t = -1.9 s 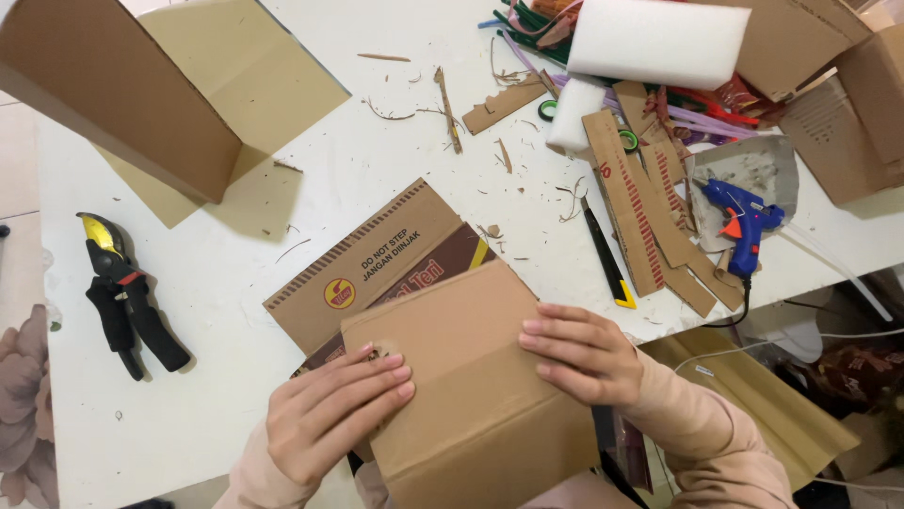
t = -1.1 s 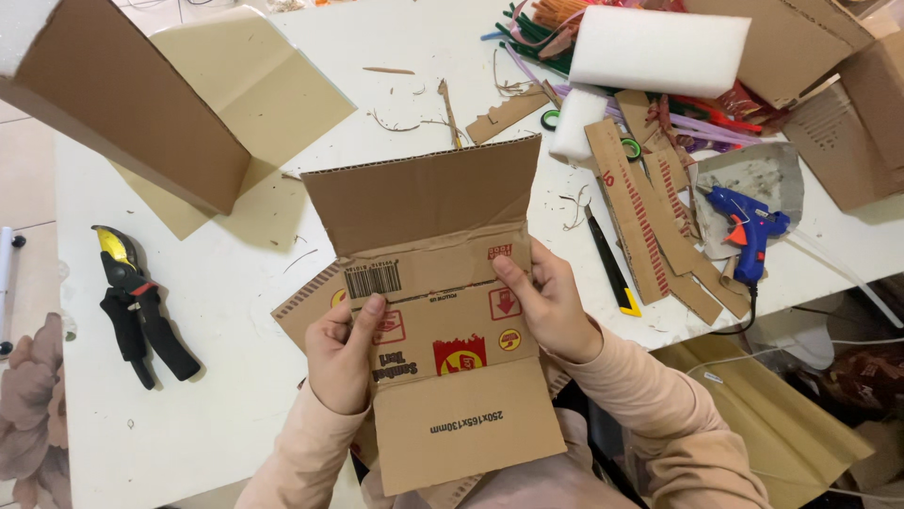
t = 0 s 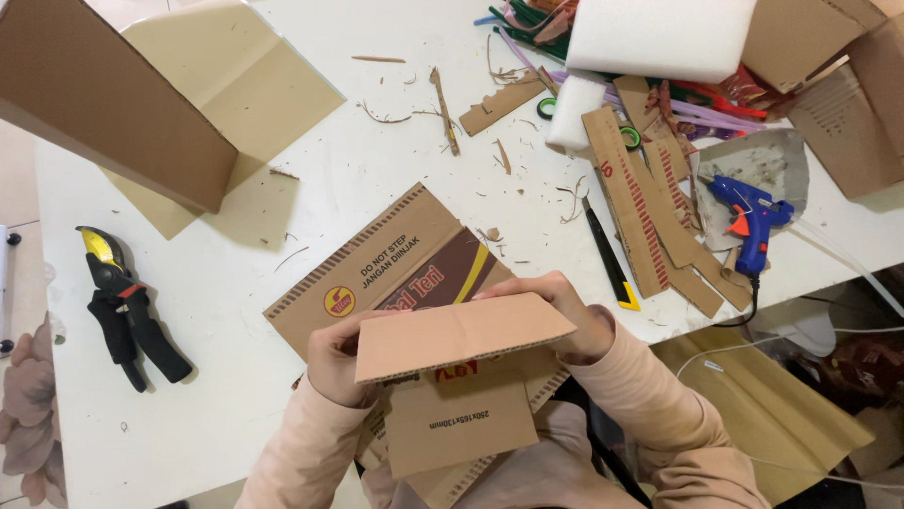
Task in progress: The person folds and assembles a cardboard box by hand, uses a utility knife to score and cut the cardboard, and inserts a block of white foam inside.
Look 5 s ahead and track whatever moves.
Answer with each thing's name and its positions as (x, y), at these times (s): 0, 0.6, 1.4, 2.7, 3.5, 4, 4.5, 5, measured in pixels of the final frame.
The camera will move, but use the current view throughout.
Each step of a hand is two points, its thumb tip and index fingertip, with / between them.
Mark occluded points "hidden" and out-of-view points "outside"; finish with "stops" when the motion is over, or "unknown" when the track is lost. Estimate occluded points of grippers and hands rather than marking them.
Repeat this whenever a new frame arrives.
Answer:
creased cardboard sheet with barcode: (455, 370) (454, 381) (466, 407) (482, 417) (452, 344) (463, 374) (453, 314) (480, 316)
left hand: (420, 341)/(408, 315) (405, 330)/(401, 309) (381, 410)/(397, 394) (387, 363)/(368, 340) (395, 311)/(388, 288) (394, 340)/(386, 310) (376, 331)/(362, 311) (386, 454)/(417, 310)
right hand: (485, 327)/(471, 301) (490, 319)/(474, 307) (529, 385)/(516, 383) (561, 331)/(534, 298) (505, 280)/(497, 264) (511, 302)/(484, 290) (561, 318)/(522, 287) (536, 331)/(522, 275)

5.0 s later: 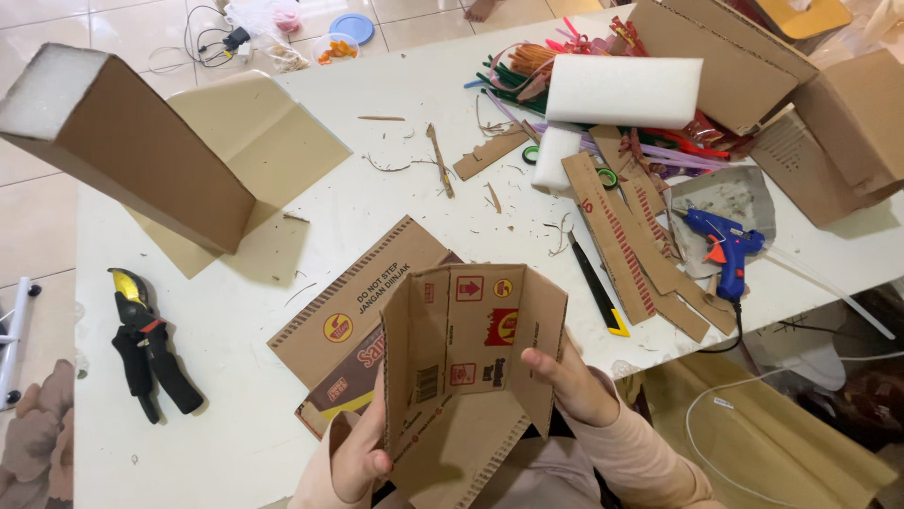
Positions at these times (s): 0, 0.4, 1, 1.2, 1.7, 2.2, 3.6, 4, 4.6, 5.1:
creased cardboard sheet with barcode: (473, 336) (469, 345) (461, 371) (450, 376) (456, 378) (446, 352) (349, 329) (345, 313) (393, 305) (399, 305)
small white foam block: (555, 158) (555, 158) (555, 158) (555, 158) (555, 158) (555, 158) (555, 158) (559, 155) (502, 263) (445, 362)
cardboard strip with red 6 and stripes: (609, 238) (609, 238) (609, 238) (609, 238) (609, 238) (609, 238) (609, 238) (589, 252) (550, 281) (571, 295)
left hand: (386, 452)/(415, 330) (481, 458)/(423, 351) (483, 463)/(407, 337) (480, 428)/(432, 337) (482, 435)/(404, 344) (370, 421)/(412, 359) (266, 414)/(271, 395) (308, 432)/(286, 391) (396, 424)/(327, 396) (434, 448)/(372, 380)
right hand: (526, 351)/(514, 303) (498, 424)/(545, 320) (477, 423)/(523, 312) (475, 449)/(482, 330) (471, 433)/(481, 330) (565, 312)/(502, 303) (596, 283)/(599, 265) (539, 189)/(567, 121) (484, 321)/(509, 234) (452, 410)/(469, 345)

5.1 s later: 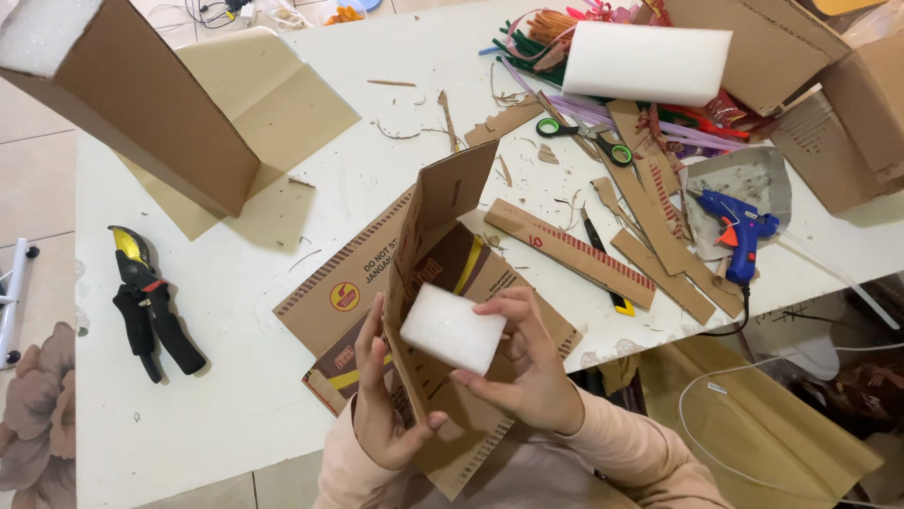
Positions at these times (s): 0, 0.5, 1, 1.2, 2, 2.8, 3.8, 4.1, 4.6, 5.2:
creased cardboard sheet with barcode: (410, 269) (418, 267) (440, 288) (441, 296) (428, 302) (440, 371) (441, 357) (447, 341) (438, 349) (446, 346)
small white foam block: (453, 329) (439, 355) (427, 370) (412, 375) (388, 364) (427, 350) (421, 370) (427, 368) (423, 372) (397, 355)
left hand: (440, 414)/(380, 342) (435, 429)/(398, 337) (447, 438)/(387, 314) (440, 430)/(389, 317) (420, 402)/(368, 307) (481, 410)/(358, 315) (451, 407)/(385, 339) (451, 404)/(386, 332) (462, 411)/(414, 329) (422, 394)/(386, 325)
right hand: (458, 377)/(479, 313) (470, 392)/(468, 353) (465, 399)/(463, 372) (452, 400)/(448, 372) (514, 347)/(531, 252) (432, 436)/(432, 368) (493, 399)/(488, 353) (451, 413)/(471, 349) (462, 394)/(469, 341) (491, 350)/(477, 303)

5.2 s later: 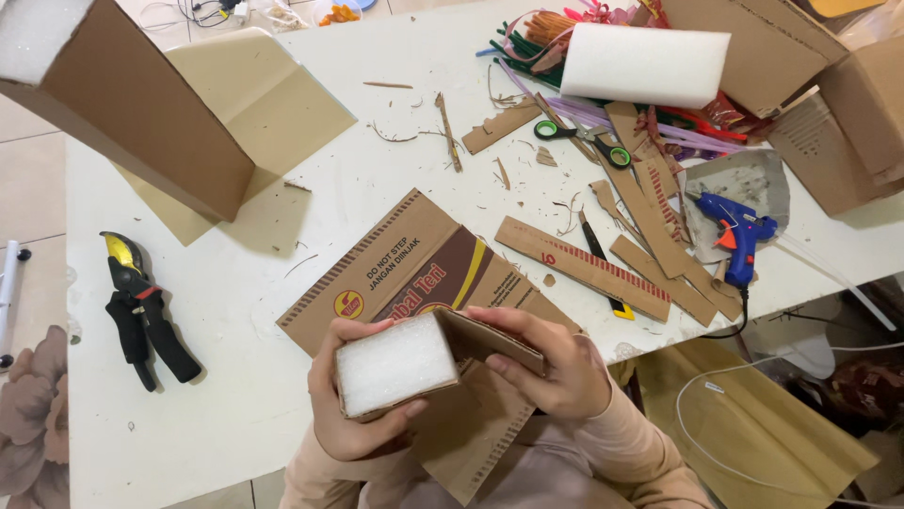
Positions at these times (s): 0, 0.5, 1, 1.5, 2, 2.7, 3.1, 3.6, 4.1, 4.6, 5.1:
creased cardboard sheet with barcode: (445, 353) (445, 374) (455, 365) (450, 355) (446, 353) (455, 378) (442, 379) (428, 375) (435, 368) (424, 390) (463, 401)
small white foam block: (395, 365) (404, 350) (434, 378) (420, 370) (416, 376) (388, 349) (375, 331) (381, 298) (384, 292) (374, 313) (415, 362)
black and yellow utility knife: (603, 264) (603, 264) (603, 264) (603, 264) (603, 264) (603, 264) (603, 264) (603, 264) (604, 265) (587, 252) (586, 254)
cardboard strip with red 6 and stripes: (583, 267) (583, 267) (583, 267) (583, 267) (583, 267) (583, 267) (583, 267) (579, 262) (616, 229) stops
left hand: (421, 403)/(384, 333) (428, 386)/(395, 324) (467, 406)/(417, 344) (457, 400)/(403, 338) (456, 403)/(402, 345) (412, 379)/(376, 325) (385, 359)/(367, 319) (379, 315)/(380, 296) (405, 317)/(399, 285) (402, 350)/(383, 308) (440, 413)/(412, 330)
right hand: (491, 358)/(477, 310) (490, 341)/(483, 303) (486, 393)/(484, 344) (472, 384)/(467, 338) (464, 391)/(466, 351) (597, 369)/(594, 361) (607, 344)/(606, 338) (612, 286)/(615, 280) (609, 303)/(624, 298) (610, 279)/(606, 269) (589, 282)/(578, 270)

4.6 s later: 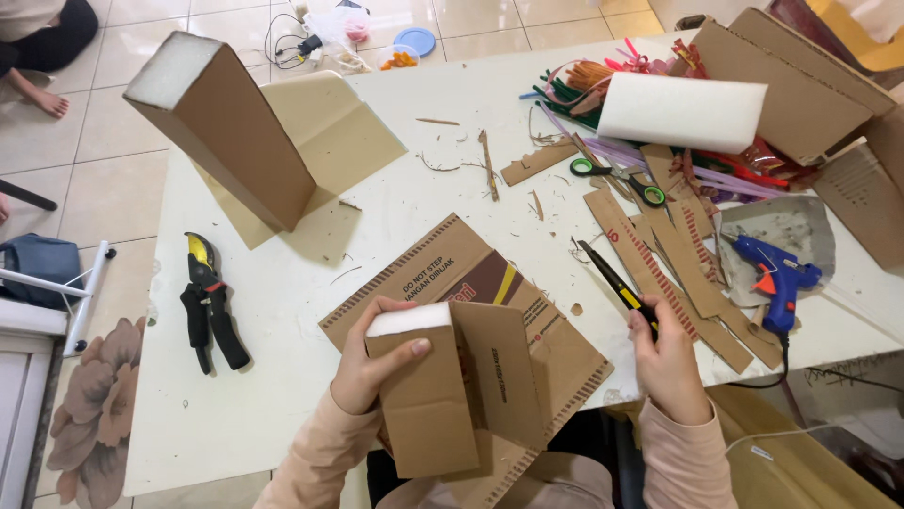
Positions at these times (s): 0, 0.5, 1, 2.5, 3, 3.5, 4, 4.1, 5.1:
creased cardboard sheet with barcode: (449, 396) (485, 404) (487, 358) (465, 381) (524, 359) (502, 338) (461, 394) (467, 396) (445, 368)
small white foam block: (410, 320) (444, 363) (462, 366) (433, 307) (486, 349) (475, 352) (454, 310) (465, 313) hidden
black and yellow utility knife: (619, 286) (615, 284) (644, 365) (621, 288) (609, 261) (655, 297) (607, 275) (572, 277) (526, 282)
left hand: (433, 355)/(418, 317) (462, 412)/(444, 334) (485, 403)/(447, 336) (449, 359)/(431, 302) (503, 389)/(486, 319) (480, 381)/(465, 323) (470, 354)/(451, 305) (477, 348)/(460, 298) (485, 326)/(483, 266)
right hand: (640, 313)/(637, 303) (615, 309)/(605, 297) (626, 372)/(615, 382) (588, 308)/(561, 285) (556, 283)/(561, 267) (595, 315)/(597, 302) (552, 314)/(549, 287) (535, 328)/(526, 291) (494, 334)/(513, 300)

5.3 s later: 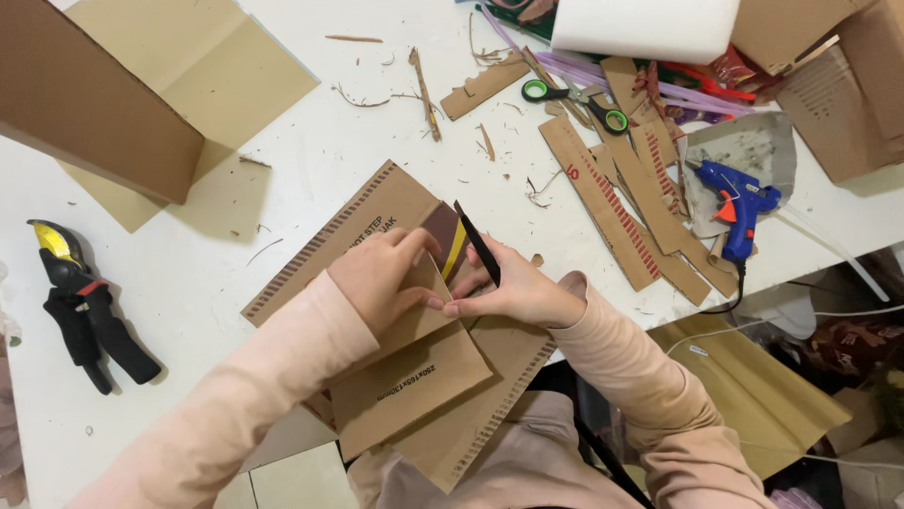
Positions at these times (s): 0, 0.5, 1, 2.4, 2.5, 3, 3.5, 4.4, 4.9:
creased cardboard sheet with barcode: (403, 353) (401, 356) (398, 355) (406, 350) (407, 351) (404, 355) (412, 356) (409, 363) (361, 296)
small white foam block: hidden hidden hidden hidden hidden hidden hidden (413, 294) (623, 176)
black and yellow utility knife: (479, 245) (482, 233) (533, 319) (490, 303) (493, 301) (545, 248) (570, 239) stops
left hand: (443, 309)/(431, 257) (427, 307)/(419, 279) (435, 318)/(424, 279) (437, 317)/(427, 281) (436, 316)/(426, 281) (439, 320)/(427, 279) (428, 325)/(420, 256) (328, 325)/(336, 269) (253, 327)/(252, 289)
right hand: (447, 310)/(465, 263) (478, 243)/(471, 253) (548, 319)/(535, 308) (520, 298)/(493, 297) (523, 299)/(498, 296) (563, 253)/(545, 240) (531, 314)/(516, 278) (411, 318)/(407, 266) (597, 220)/(626, 209)

